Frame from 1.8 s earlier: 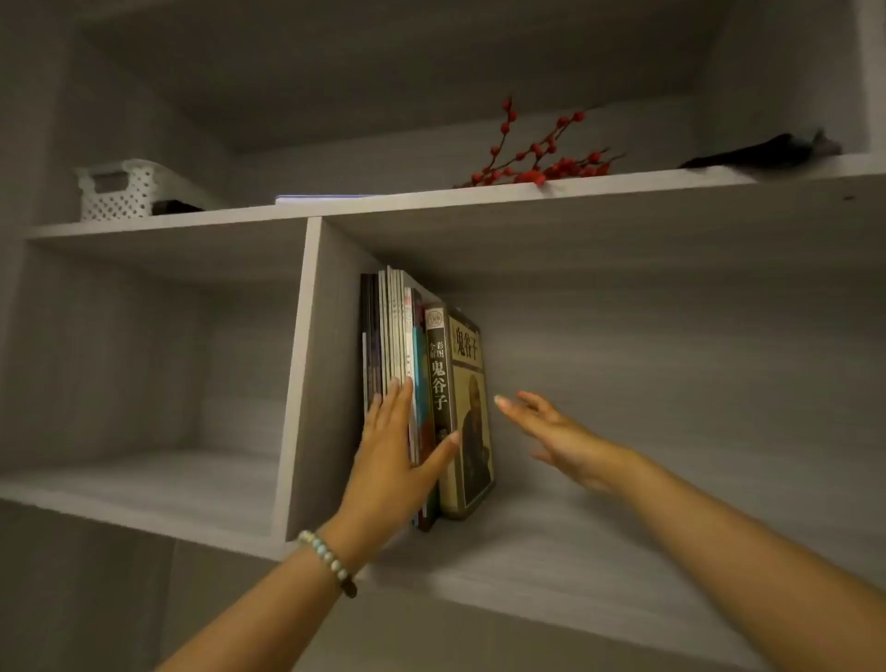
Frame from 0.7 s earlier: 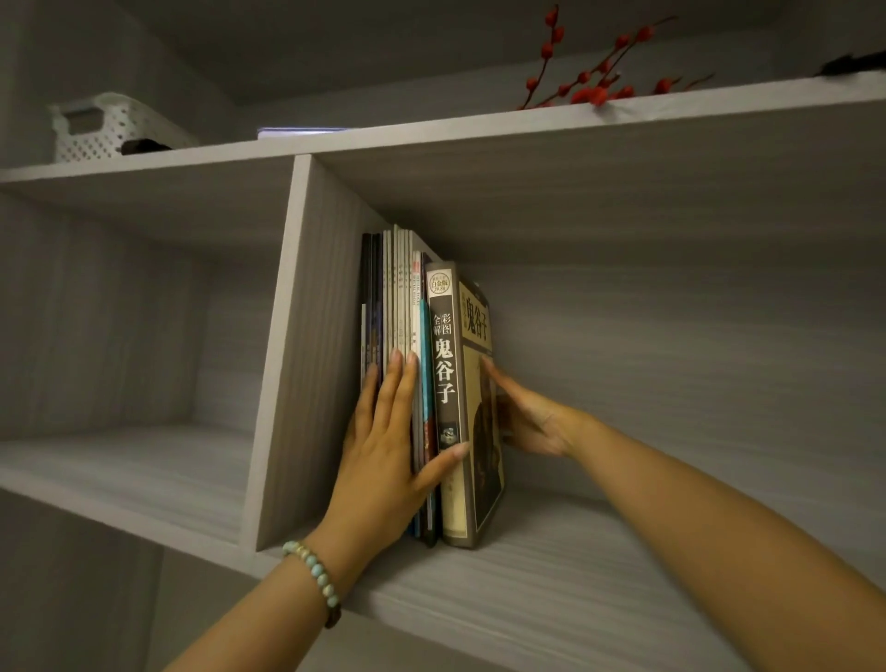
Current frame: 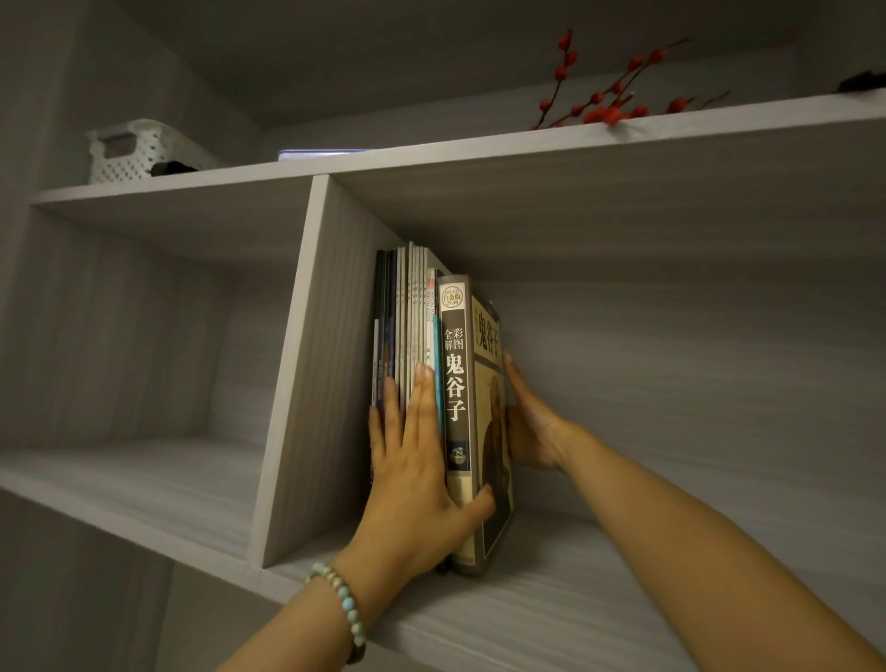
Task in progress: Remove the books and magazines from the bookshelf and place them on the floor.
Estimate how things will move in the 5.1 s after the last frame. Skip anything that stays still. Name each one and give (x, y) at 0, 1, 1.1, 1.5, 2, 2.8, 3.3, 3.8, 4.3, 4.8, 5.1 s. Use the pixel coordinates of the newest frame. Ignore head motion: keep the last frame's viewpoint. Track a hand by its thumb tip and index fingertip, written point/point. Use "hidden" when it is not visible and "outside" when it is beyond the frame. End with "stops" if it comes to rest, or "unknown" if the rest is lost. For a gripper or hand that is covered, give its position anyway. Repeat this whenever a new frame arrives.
bunch of books with tan hardcover: (471, 420) (505, 427) (515, 430) (578, 459) hidden hidden hidden hidden hidden hidden hidden
left hand: (498, 485)/(420, 366) (522, 413)/(483, 360) (524, 414)/(488, 355) (549, 426)/(515, 363) (315, 403)/(317, 342) unknown
right hand: (497, 354)/(464, 402) (532, 375)/(496, 395) (543, 374)/(504, 394) (629, 411)/(575, 382) (731, 408)/(733, 302) unknown

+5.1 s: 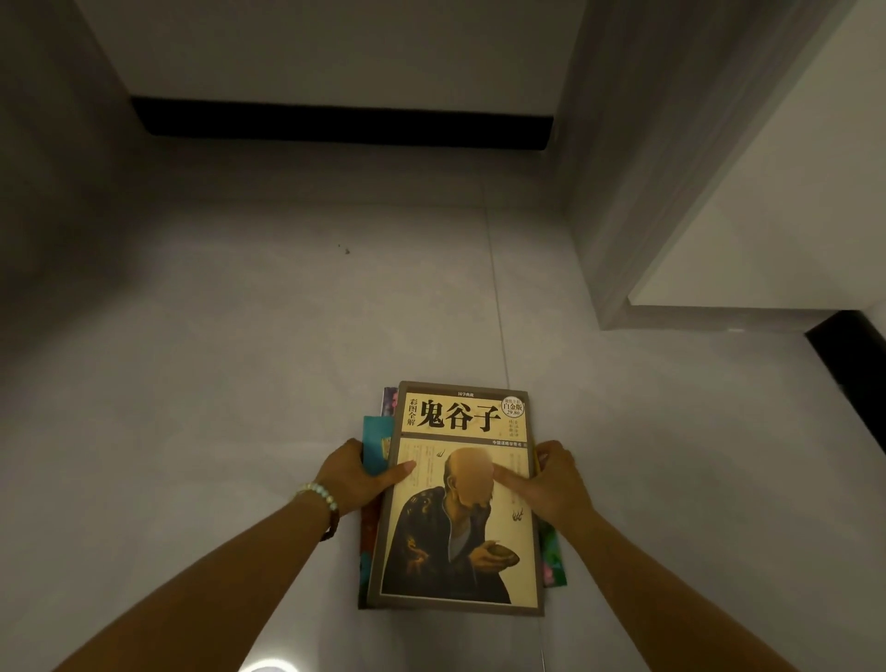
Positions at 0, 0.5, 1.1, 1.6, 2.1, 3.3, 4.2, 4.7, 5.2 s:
bunch of books with tan hardcover: (458, 496) (369, 435) stops
left hand: (409, 465)/(380, 455) (344, 189)/(338, 198) unknown
right hand: (493, 468)/(527, 457) (584, 195)/(596, 194) unknown

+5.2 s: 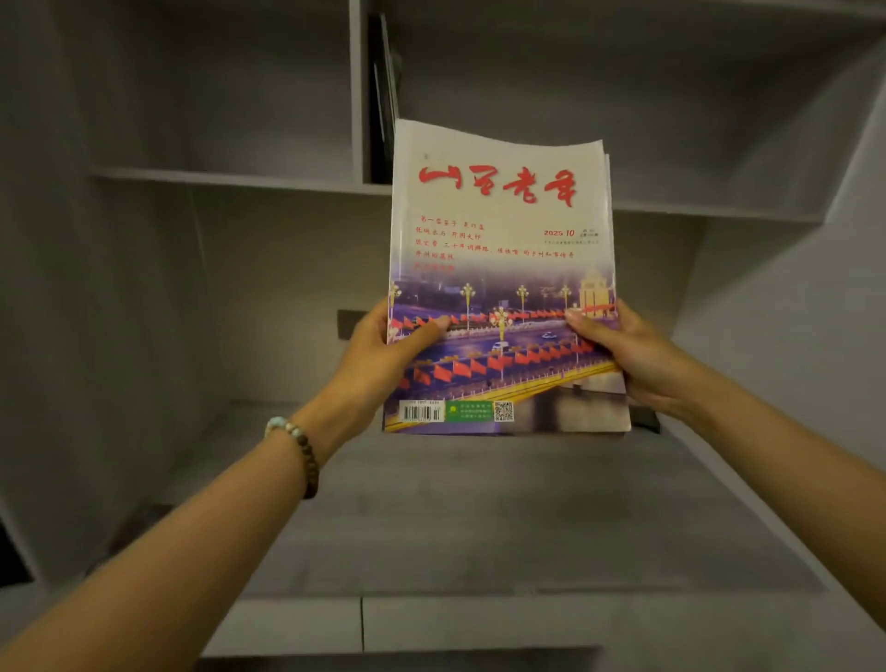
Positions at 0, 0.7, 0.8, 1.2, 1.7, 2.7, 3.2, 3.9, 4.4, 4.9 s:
bunch of white magazines with red title: (504, 284) outside outside outside outside outside stops
bunch of magazines with illustrated girl cover: (382, 97) (382, 97) (382, 97) (382, 97) (382, 97) (382, 97) (382, 97) (382, 97) (401, 112) (404, 110)
left hand: (445, 319)/(434, 305) outside outside outside outside outside (455, 378)/(435, 339) (416, 148)/(388, 116) (412, 148)/(385, 128) (409, 136)/(385, 107)
right hand: (563, 320)/(558, 299) outside outside outside outside outside (579, 387)/(581, 339) (466, 170)/(471, 145) (450, 161)/(445, 155) (451, 155)/(452, 149)

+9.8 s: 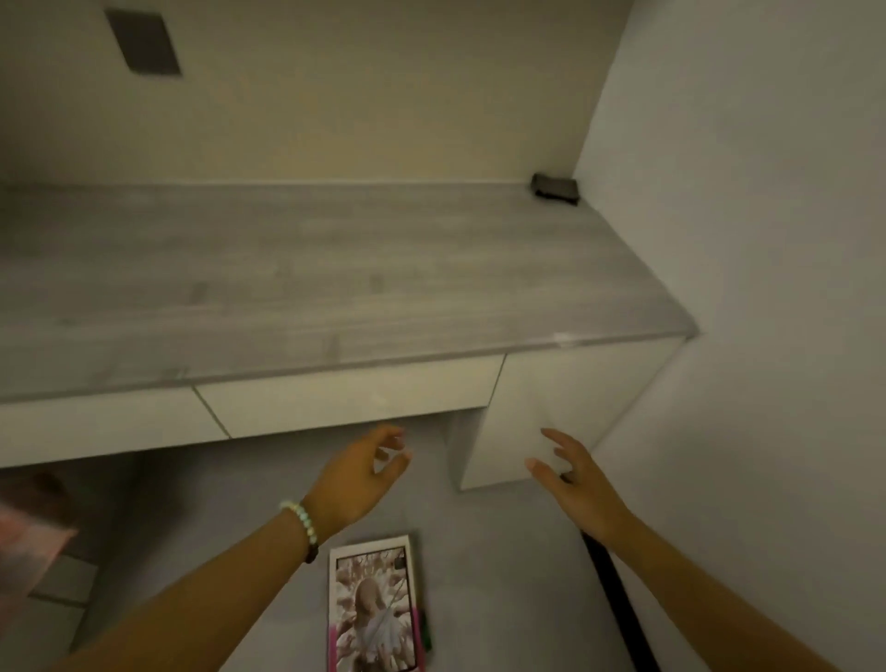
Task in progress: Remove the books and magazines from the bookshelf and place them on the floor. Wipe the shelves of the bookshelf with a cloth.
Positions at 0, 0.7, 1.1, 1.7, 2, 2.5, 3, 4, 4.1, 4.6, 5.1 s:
gray cloth with black trim: (555, 188) (555, 188) (555, 188) (556, 184) (560, 193) (572, 104) outside outside outside outside outside
left hand: (407, 454)/(408, 434) (522, 183)/(502, 183) (551, 160)/(528, 159) (548, 179)/(530, 187) (549, 185)/(546, 191) (561, 77)/(557, 90) outside outside outside outside outside
right hand: (527, 458)/(538, 426) (637, 175)/(646, 172) (607, 160)/(613, 169) (564, 179)/(573, 186) (568, 183)/(564, 195) (582, 82)/(569, 92) outside outside outside outside outside

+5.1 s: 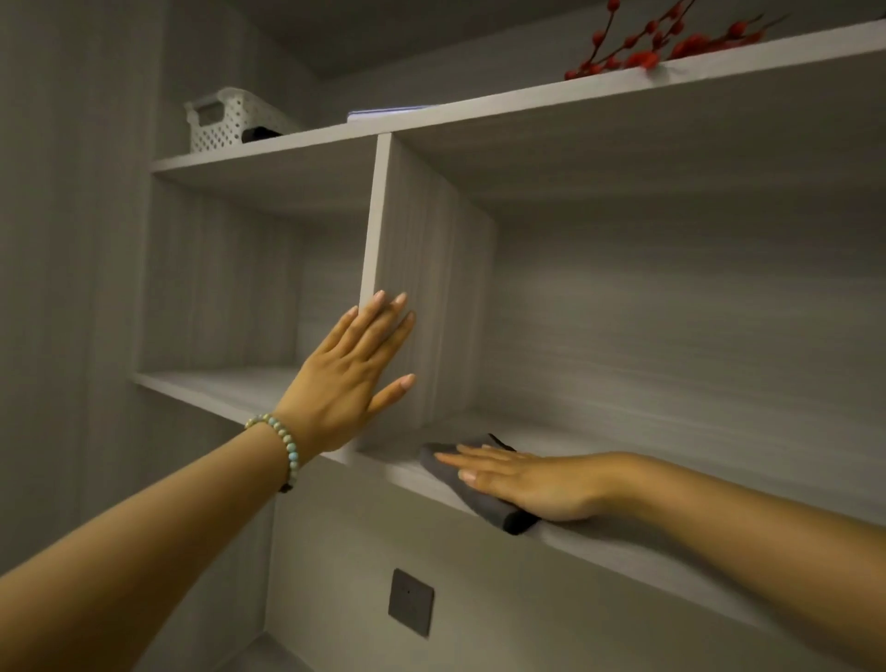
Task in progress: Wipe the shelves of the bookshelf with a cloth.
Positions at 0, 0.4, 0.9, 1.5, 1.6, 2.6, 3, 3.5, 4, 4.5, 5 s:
gray cloth with black trim: (480, 484) (423, 462) (451, 451) (505, 466) (511, 479) (491, 430) (492, 423) (514, 424) (535, 444) (618, 463) (615, 478)
left hand: (414, 370)/(405, 312) (416, 373)/(408, 313) (421, 384)/(412, 311) (462, 408)/(461, 357) (465, 410)/(465, 358) (473, 418)/(463, 359) (478, 417)/(466, 378) (492, 446)/(479, 432) (484, 430)/(475, 435) (526, 425)/(513, 436) (526, 421)/(515, 440)
right hand: (464, 469)/(441, 448) (404, 456)/(386, 436) (431, 445)/(414, 427) (495, 466)/(469, 447) (500, 474)/(469, 457) (477, 428)/(468, 422) (464, 412)/(457, 408) (502, 415)/(493, 407) (530, 440)/(515, 427) (602, 457)/(584, 443) (598, 472)/(570, 455)

